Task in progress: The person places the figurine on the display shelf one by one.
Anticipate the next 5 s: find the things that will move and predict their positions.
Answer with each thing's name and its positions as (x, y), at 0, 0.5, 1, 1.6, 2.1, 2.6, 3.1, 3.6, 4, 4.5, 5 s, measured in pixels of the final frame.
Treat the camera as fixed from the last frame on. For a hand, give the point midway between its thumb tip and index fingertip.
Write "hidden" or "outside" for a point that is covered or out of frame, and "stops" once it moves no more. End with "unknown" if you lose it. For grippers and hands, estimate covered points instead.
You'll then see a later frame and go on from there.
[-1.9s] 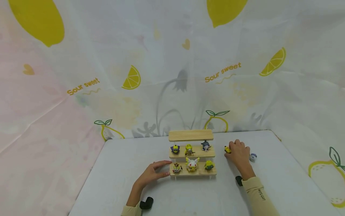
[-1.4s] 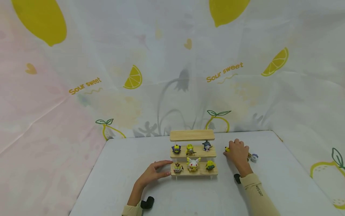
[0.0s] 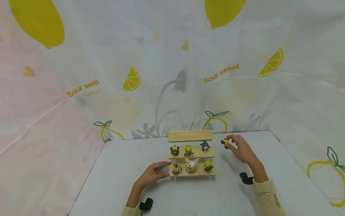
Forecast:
yellow and black figurine: (225, 142) (219, 136) (202, 131) (184, 129) (174, 132) stops
right hand: (223, 143) (217, 135) (199, 130) (181, 127) (170, 130) (166, 133) (168, 132) (170, 132) (170, 132) (174, 129) (189, 130)

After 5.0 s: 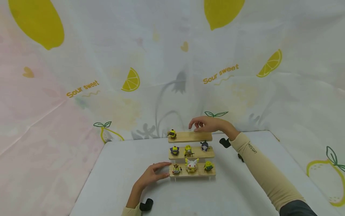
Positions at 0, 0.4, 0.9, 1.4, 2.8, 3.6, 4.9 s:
yellow figurine with orange band: (240, 158) (240, 158) (240, 158) (240, 158) (243, 156) (240, 156) (228, 134)
right hand: (189, 130) (202, 134) (214, 135) (224, 142) (244, 157) (240, 156) (228, 133)

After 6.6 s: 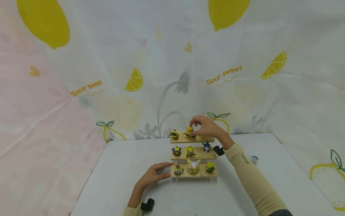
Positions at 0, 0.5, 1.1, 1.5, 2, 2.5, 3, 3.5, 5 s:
right hand: (187, 132) (185, 135) (185, 136) (191, 136) (202, 135) (217, 136) (231, 144) (240, 151) (250, 160)

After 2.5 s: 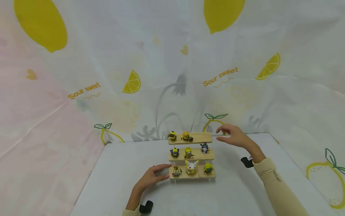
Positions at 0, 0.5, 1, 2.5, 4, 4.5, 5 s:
small blue and white figurine: (251, 158) (251, 158) (251, 158) (251, 158) (244, 146) (235, 136) (224, 129)
right hand: (214, 137) (228, 145) (237, 151) (247, 160) (239, 149) (230, 139) (219, 133)

